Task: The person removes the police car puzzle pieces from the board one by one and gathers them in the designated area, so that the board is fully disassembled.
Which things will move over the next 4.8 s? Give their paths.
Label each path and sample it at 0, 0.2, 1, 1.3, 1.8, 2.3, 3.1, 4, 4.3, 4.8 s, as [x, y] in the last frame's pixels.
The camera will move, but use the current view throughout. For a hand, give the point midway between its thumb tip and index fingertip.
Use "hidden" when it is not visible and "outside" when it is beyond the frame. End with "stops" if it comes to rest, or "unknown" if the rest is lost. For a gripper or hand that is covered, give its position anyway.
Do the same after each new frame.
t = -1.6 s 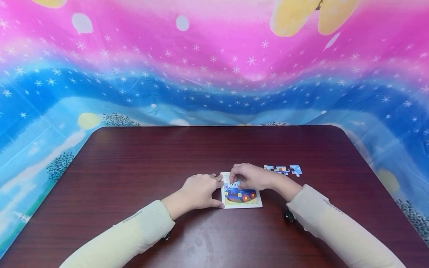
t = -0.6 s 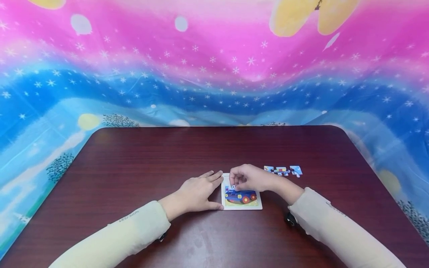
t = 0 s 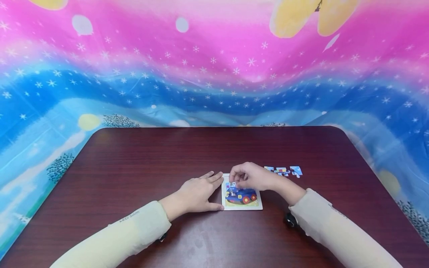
blue puzzle piece with car hood and eye: [231, 188] [234, 184] [251, 179] [260, 179] [269, 181] [273, 184] [275, 188] stops
right hand: [236, 186] [238, 182] [255, 176] [265, 175] [274, 177] [278, 180] [281, 179] [248, 184] [244, 186] [244, 187]

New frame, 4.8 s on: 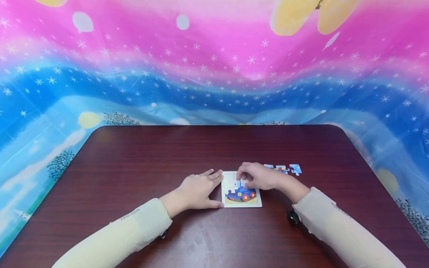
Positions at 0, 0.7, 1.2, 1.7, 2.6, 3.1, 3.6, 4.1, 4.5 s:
blue puzzle piece with car window and yellow badge: [241, 187] [240, 186] [240, 186] [243, 183] [261, 176] [272, 175] [284, 178] [288, 183] [290, 184]
right hand: [244, 184] [243, 183] [243, 182] [245, 179] [263, 171] [276, 170] [287, 173] [291, 177] [293, 178]

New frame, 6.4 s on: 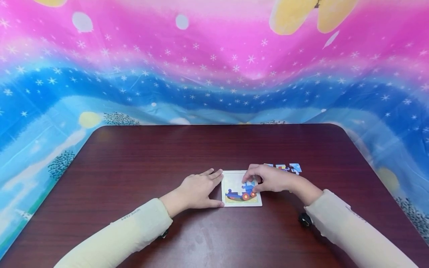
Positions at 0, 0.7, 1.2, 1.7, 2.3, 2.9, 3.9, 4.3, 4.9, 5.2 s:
light blue puzzle piece with car rear: [251, 186] [250, 186] [250, 186] [251, 186] [251, 185] [252, 184] [271, 179] [284, 176] [300, 178] [304, 182]
right hand: [250, 189] [250, 190] [250, 190] [251, 188] [249, 186] [251, 183] [271, 176] [285, 173] [301, 175] [304, 178]

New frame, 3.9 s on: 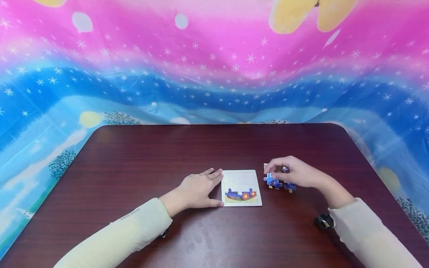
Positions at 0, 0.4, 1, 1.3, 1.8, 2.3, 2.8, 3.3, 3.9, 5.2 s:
light blue puzzle piece with car rear: [271, 179] [284, 176] [299, 178] [303, 182] stops
right hand: [271, 176] [284, 173] [301, 175] [304, 178] [307, 179] [306, 175] [279, 174] [251, 177] [237, 188] [237, 194]

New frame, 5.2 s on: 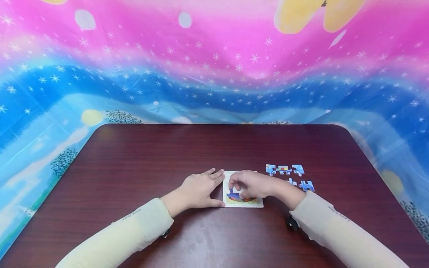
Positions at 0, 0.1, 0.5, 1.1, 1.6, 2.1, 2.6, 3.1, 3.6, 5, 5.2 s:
yellow and blue corner puzzle piece with car bumper: [233, 197] [233, 197] [233, 197] [233, 196] [234, 195] [238, 194] [250, 193] [265, 193] [278, 195] [283, 202] [283, 204]
right hand: [239, 195] [239, 195] [238, 194] [236, 193] [236, 191] [241, 188] [252, 187] [268, 187] [281, 190] [285, 197] [285, 196]

